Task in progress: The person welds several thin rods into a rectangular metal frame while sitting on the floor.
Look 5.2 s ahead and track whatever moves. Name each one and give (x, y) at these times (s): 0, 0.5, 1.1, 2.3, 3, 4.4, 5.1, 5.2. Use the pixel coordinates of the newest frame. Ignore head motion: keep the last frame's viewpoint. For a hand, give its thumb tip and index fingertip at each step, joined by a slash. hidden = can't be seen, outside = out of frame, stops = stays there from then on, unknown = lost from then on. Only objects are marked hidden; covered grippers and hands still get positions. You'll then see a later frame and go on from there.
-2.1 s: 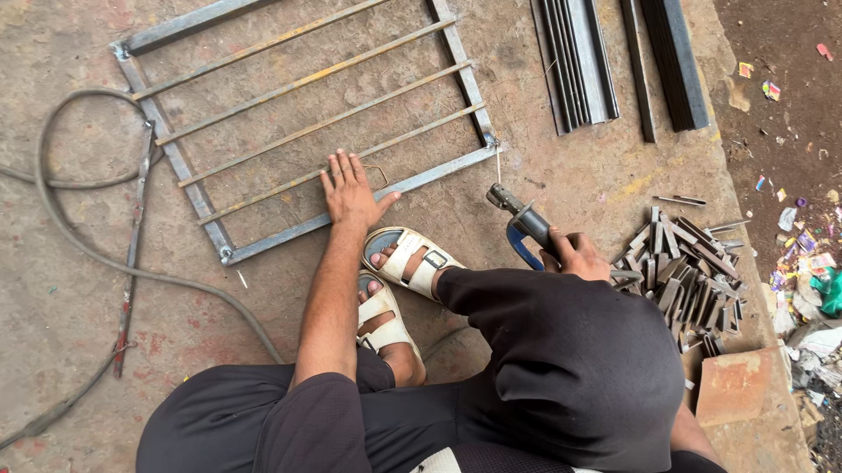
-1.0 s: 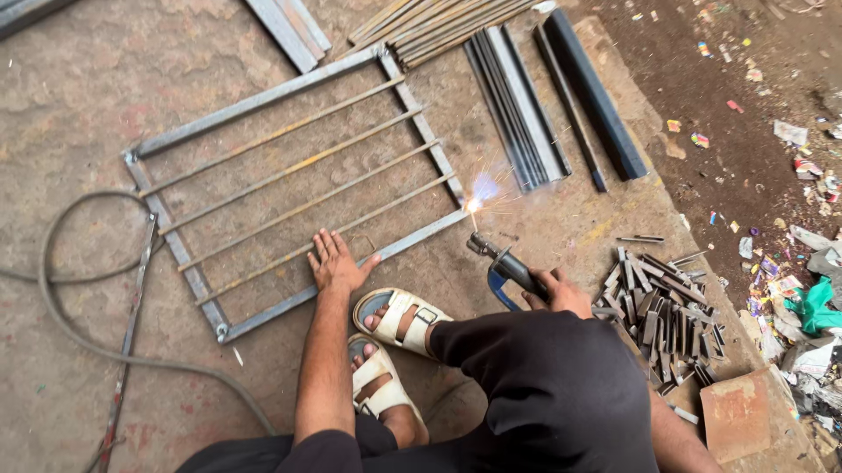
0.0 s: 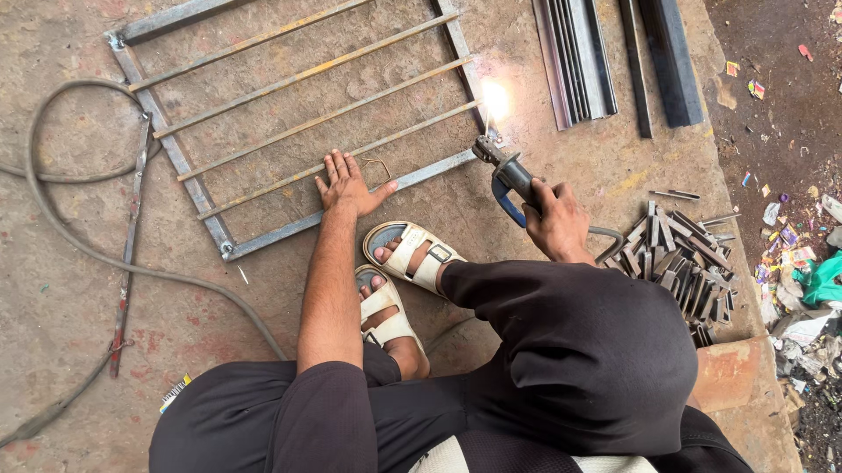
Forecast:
black welding electrode holder with blue lever: (513, 176) (513, 177) (514, 176) (514, 173) (514, 171) (504, 141) stops
right hand: (527, 212)/(536, 182) (527, 210)/(532, 183) (528, 209)/(537, 181) (529, 206)/(538, 178) (529, 206)/(539, 177) (517, 173)/(525, 145) stops

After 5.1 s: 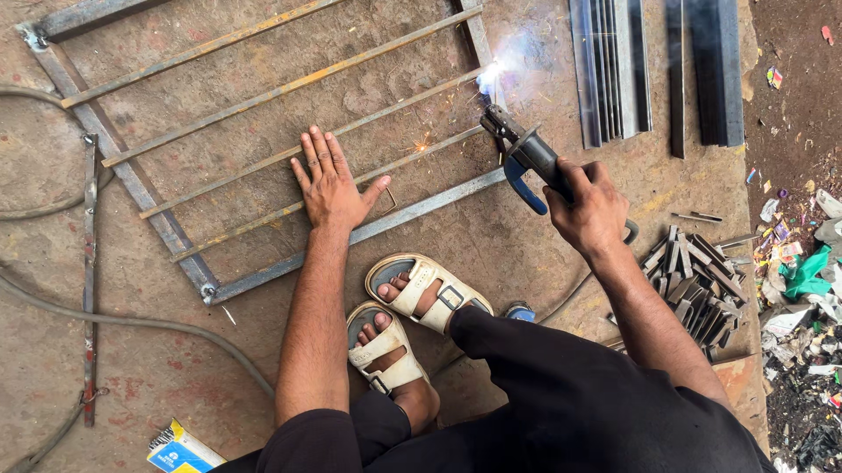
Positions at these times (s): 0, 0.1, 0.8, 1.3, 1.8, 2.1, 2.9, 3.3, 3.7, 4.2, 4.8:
black welding electrode holder with blue lever: (533, 152) (534, 152) (528, 156) (529, 156) (547, 115) (536, 98) (528, 93) (526, 94) (526, 95) (531, 89) (541, 80)
left hand: (390, 179)/(325, 132) (390, 178)/(325, 132) (391, 178)/(326, 131) (392, 178)/(326, 130) (379, 159)/(314, 118) (369, 126)/(302, 86) (370, 128)/(308, 88) stops
right hand: (549, 195)/(561, 160) (548, 195)/(562, 161) (546, 195)/(553, 166) (545, 194)/(553, 163) (571, 164)/(581, 126) (558, 143)/(567, 106) (551, 137)/(557, 102) (549, 137)/(555, 103) (548, 137)/(554, 103) (549, 133)/(566, 95) (553, 125)/(574, 92)

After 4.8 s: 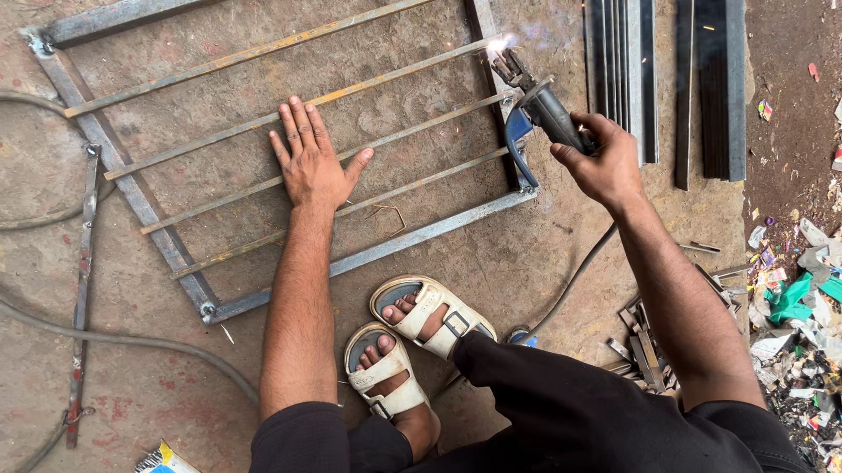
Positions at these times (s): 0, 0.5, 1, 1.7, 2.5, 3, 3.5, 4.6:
black welding electrode holder with blue lever: (542, 108) (527, 77) (526, 75) (520, 66) (519, 64) (522, 63) (518, 65) (614, 229)
left hand: (372, 149)/(305, 101) (358, 99)/(292, 53) (345, 84)/(280, 43) (345, 87)/(281, 43) (349, 89)/(283, 44) (349, 90)/(283, 45) (348, 90)/(282, 44) (335, 89)/(265, 41)
right hand: (553, 152)/(573, 120) (545, 121)/(556, 81) (543, 116)/(555, 76) (532, 110)/(543, 68) (532, 107)/(543, 66) (533, 108)/(545, 67) (531, 108)/(541, 67) (610, 260)/(635, 240)

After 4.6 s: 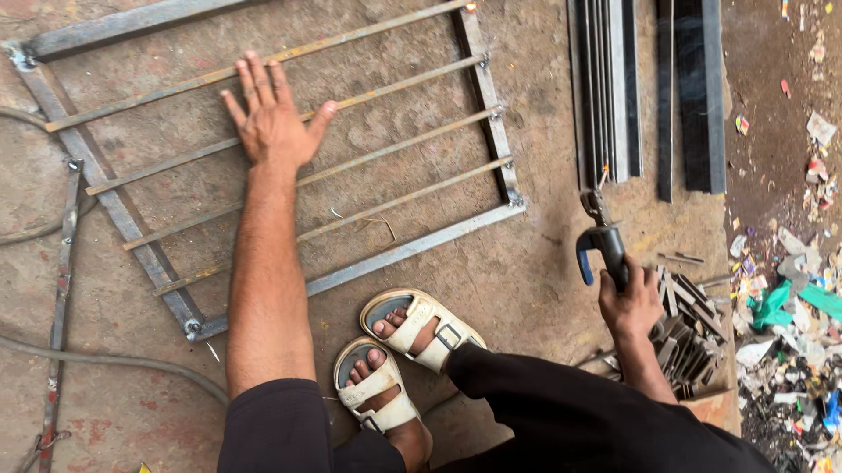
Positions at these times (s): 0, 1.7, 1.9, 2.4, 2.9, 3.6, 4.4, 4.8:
black welding electrode holder with blue lever: (606, 243) (645, 275) stops
blue tape measure: hidden (528, 374) hidden hidden hidden hidden (314, 371) (390, 373)
left hand: (335, 106)/(266, 59) (69, 367)/outside (71, 359)/outside (63, 410)/outside (55, 423)/outside outside (273, 283)/(260, 278) (316, 221)/(267, 207)
right hand: (604, 274)/(628, 254) (497, 358)/(516, 342) (490, 368)/(507, 341) (500, 361)/(519, 333) (510, 374)/(527, 343) (500, 339)/(515, 298) (305, 341)/(291, 307) (403, 349)/(391, 335)

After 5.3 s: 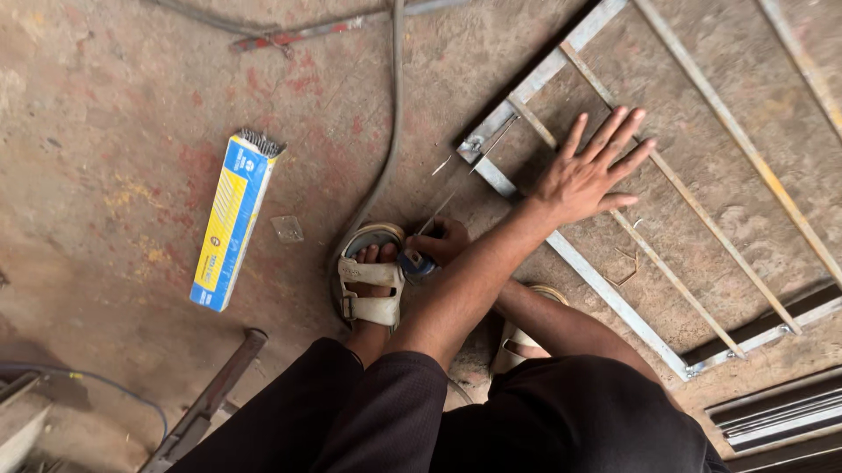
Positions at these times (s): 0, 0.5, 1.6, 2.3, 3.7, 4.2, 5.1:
blue tape measure: (417, 263) (407, 259) (406, 256) (402, 255) (405, 264) (408, 280) (383, 246)
left hand: (635, 205)/(646, 141) (628, 197)/(639, 138) (624, 216)/(642, 137) (623, 214)/(639, 140) (634, 184)/(644, 136) (631, 192)/(633, 136) (577, 175)/(551, 127)
right hand: (412, 244)/(419, 238) (403, 235)/(410, 237) (401, 232)/(411, 234) (399, 232)/(407, 232) (397, 244)/(404, 244) (403, 263)/(411, 259) (413, 241)/(421, 241)

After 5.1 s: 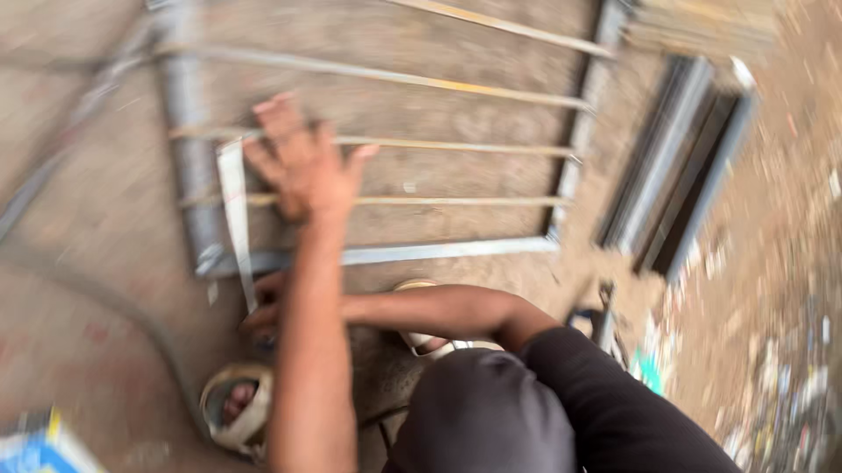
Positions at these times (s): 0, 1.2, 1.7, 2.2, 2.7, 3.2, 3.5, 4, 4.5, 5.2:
black welding electrode holder with blue lever: hidden (607, 336) (607, 336) (607, 336) (607, 336) (607, 336) (591, 321) (589, 286) (586, 243) (584, 239)
blue tape measure: (264, 339) (382, 301) stops
left hand: (373, 151)/(319, 126) (377, 130)/(345, 125) (377, 124)/(340, 119) (369, 119)/(332, 113) (371, 116)/(332, 107) (374, 117)/(334, 103) (365, 109)/(326, 98) (362, 114)/(321, 97) (359, 110)/(319, 104) (356, 114)/(315, 107)
right hand: (285, 314)/(294, 307) (454, 175)/(465, 170) (465, 143)/(476, 139) (581, 282)/(622, 281) (473, 149)/(495, 128) (493, 173)/(523, 149) (587, 292)/(624, 302) (567, 280)/(576, 281) (558, 239)/(580, 229) (556, 237)/(576, 224)

